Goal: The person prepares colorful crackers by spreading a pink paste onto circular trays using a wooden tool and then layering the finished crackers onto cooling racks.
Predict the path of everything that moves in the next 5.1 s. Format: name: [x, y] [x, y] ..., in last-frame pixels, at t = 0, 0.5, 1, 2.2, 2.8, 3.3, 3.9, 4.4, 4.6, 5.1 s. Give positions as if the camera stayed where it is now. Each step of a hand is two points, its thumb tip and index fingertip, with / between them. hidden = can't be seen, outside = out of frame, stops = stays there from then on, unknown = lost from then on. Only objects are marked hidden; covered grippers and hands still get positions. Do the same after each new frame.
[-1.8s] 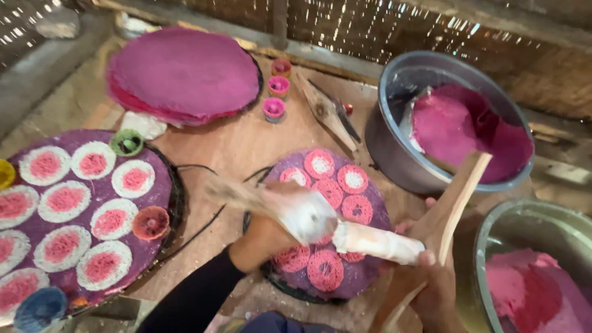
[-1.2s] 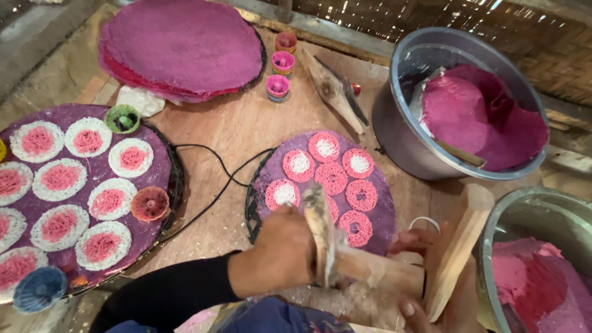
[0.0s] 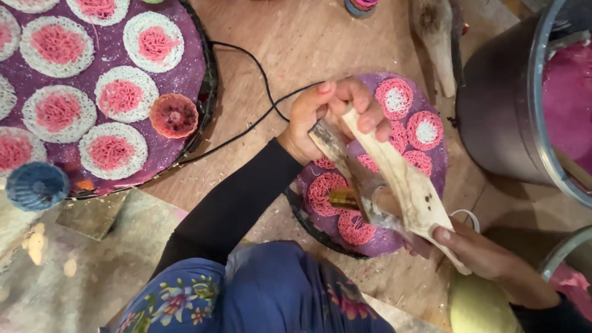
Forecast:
wooden dough press with gold nozzle: [393, 185] [376, 183] [382, 182] [543, 208] [428, 157] [350, 135] [346, 130] [382, 171] [381, 174] [388, 176]
round tray of pink crackers with white centers: [370, 165] [370, 165] [370, 165] [379, 169] [362, 152] stops
left hand: [325, 83]/[353, 115] [313, 77]/[327, 113] [337, 63]/[381, 97] [312, 119]/[312, 102] [341, 9]/[437, 3] [271, 43]/[293, 80] [264, 37]/[285, 75] [325, 81]/[340, 113] [324, 87]/[334, 117] [344, 74]/[353, 127]
right hand: [439, 229]/[407, 223] [411, 225]/[403, 228] [406, 233]/[402, 214] [517, 261]/[471, 222] [460, 227]/[423, 208] [397, 166]/[384, 175] [385, 164]/[392, 175] [423, 205]/[414, 221] [413, 208]/[417, 223] [407, 218]/[405, 213]

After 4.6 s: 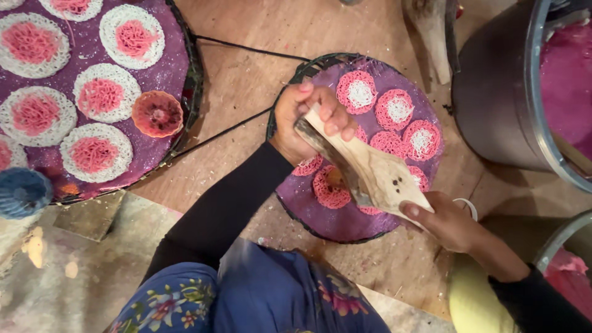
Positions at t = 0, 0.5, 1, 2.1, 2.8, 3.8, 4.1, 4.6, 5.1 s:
wooden dough press with gold nozzle: [370, 173] [375, 175] [518, 170] [511, 280] [460, 152] [414, 118] [413, 120] [386, 139] [336, 158]
round tray of pink crackers with white centers: [356, 148] [356, 148] [368, 153] [369, 152] [352, 153] stops
left hand: [305, 87]/[317, 118] [321, 75]/[333, 130] [300, 167]/[270, 126] [328, 80]/[332, 65] outside/[495, 36] [384, 7]/[378, 41] [372, 17]/[366, 51] [323, 20]/[328, 67] [259, 76]/[265, 113]
right hand: [405, 206]/[410, 220] [399, 216]/[397, 210] [476, 205]/[468, 189] [446, 313]/[446, 271] [487, 213]/[446, 171] [446, 139]/[444, 164] [443, 135]/[449, 170] [430, 152]/[408, 178] [371, 168]/[396, 195]

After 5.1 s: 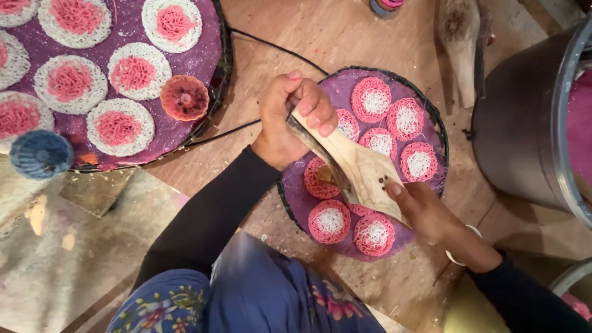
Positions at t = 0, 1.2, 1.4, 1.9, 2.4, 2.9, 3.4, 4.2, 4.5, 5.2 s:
wooden dough press with gold nozzle: [356, 168] [405, 191] [407, 189] [431, 124] outside outside stops
round tray of pink crackers with white centers: [364, 164] [364, 164] [364, 164] [364, 164] [364, 164] [381, 156] [383, 165] [91, 1] outside [108, 13]
left hand: [296, 78]/[297, 114] [379, 92]/[373, 122] [379, 93]/[371, 124] [338, 42]/[380, 45] [302, 173]/[293, 148] [309, 166]/[297, 136] [296, 164]/[292, 152] outside outside [321, 142]/[332, 115]
right hand: [391, 183]/[411, 214] [440, 208]/[440, 244] [439, 206]/[445, 237] [451, 205]/[448, 171] outside [463, 109]/[460, 115] [465, 169]/[462, 163] outside outside outside

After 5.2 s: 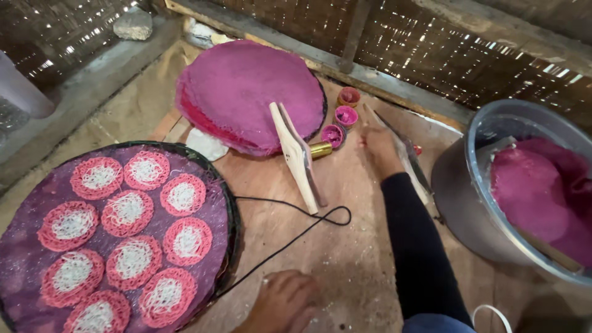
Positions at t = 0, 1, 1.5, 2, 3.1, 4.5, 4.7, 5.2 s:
wooden dough press with gold nozzle: [296, 155] [296, 155] [296, 155] [296, 155] [296, 155] [297, 173] [343, 201] [425, 209]
pink plastic mold cup: [345, 116] [287, 275] [122, 254] [90, 205] [52, 188] stops
red-orange plastic mold cup: hidden [251, 313] [90, 298] [13, 301] stops
yellow plastic mold cup: hidden [248, 316] outside outside [165, 165] [203, 275] stops
blue plastic mold cup: hidden [256, 301] hidden hidden hidden [182, 164] stops
left hand: [311, 312]/[314, 285] outside/[233, 300] outside outside outside outside [285, 268]/[281, 254] [261, 146]/[263, 138]
right hand: [365, 126]/[361, 131] [239, 303]/[218, 301] [44, 308]/[30, 305] [64, 216]/[46, 214] [144, 160]/[143, 152] [302, 193]/[314, 174] [351, 217]/[360, 194] [338, 185]/[340, 172]

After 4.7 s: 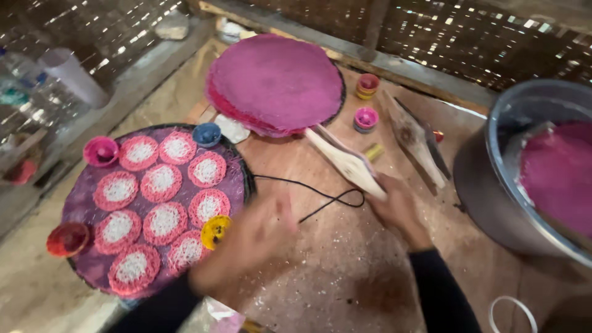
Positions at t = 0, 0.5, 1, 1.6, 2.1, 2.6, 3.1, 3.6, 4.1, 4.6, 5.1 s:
wooden dough press with gold nozzle: [350, 165] [388, 197] stops
stack of round pink cloths: [274, 85] [273, 83] [283, 61] [297, 38] [318, 59] [306, 104] [308, 102] [306, 99] [310, 116] [308, 126] [308, 126]
black woven lattice tray: hidden hidden [308, 87] [326, 72] [529, 160] outside [388, 328] [389, 329] [390, 318] stops
round purple cloth liner: hidden hidden hidden hidden hidden hidden hidden hidden [306, 110] [373, 284] [378, 304]
left hand: [288, 227]/[286, 215] [280, 123]/[283, 116] [269, 67]/[268, 66] [268, 55]/[268, 39] [300, 99]/[306, 95] [329, 170]/[323, 149] [333, 161]/[328, 145] [327, 149]/[327, 150] [333, 110]/[330, 103] outside outside
right hand: [367, 196]/[377, 173] [353, 162]/[357, 150] [323, 95]/[317, 103] [374, 66]/[361, 74] outside outside outside outside outside outside/[479, 325] outside/[486, 321]

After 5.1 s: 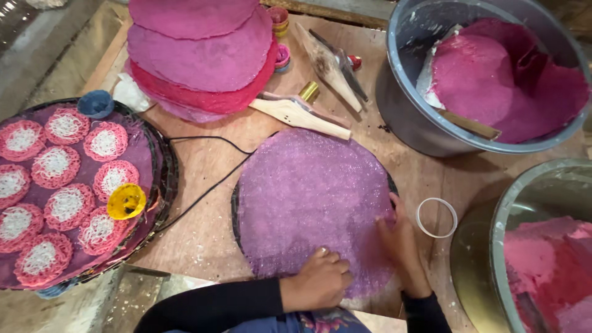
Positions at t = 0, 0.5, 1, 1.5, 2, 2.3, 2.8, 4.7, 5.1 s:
round purple cloth liner: [314, 211] [314, 224] [320, 210] stops
white plastic ring: [437, 217] [439, 228] [414, 192] [271, 235] [272, 245] [278, 230] stops
wooden dough press with red nozzle: [330, 65] [330, 65] [330, 65] [330, 65] [333, 44] [355, 108] [310, 180] hidden [297, 183]
dough scraper knife: [535, 314] [535, 314] [535, 314] hidden hidden hidden hidden [591, 308] [576, 277]
left hand: [340, 295]/[341, 285] [324, 287]/[327, 242] [320, 276]/[326, 239] [257, 245]/[248, 223] [259, 275]/[242, 216] [261, 249]/[221, 183] [300, 217]/[296, 198] unknown
right hand: [379, 218]/[392, 194] [402, 223]/[409, 206] [405, 220]/[404, 212] [335, 113]/[337, 105] [324, 78]/[348, 82] [341, 172]/[344, 160] [340, 244]/[334, 227] [548, 302]/[569, 313] [547, 311]/[547, 293]

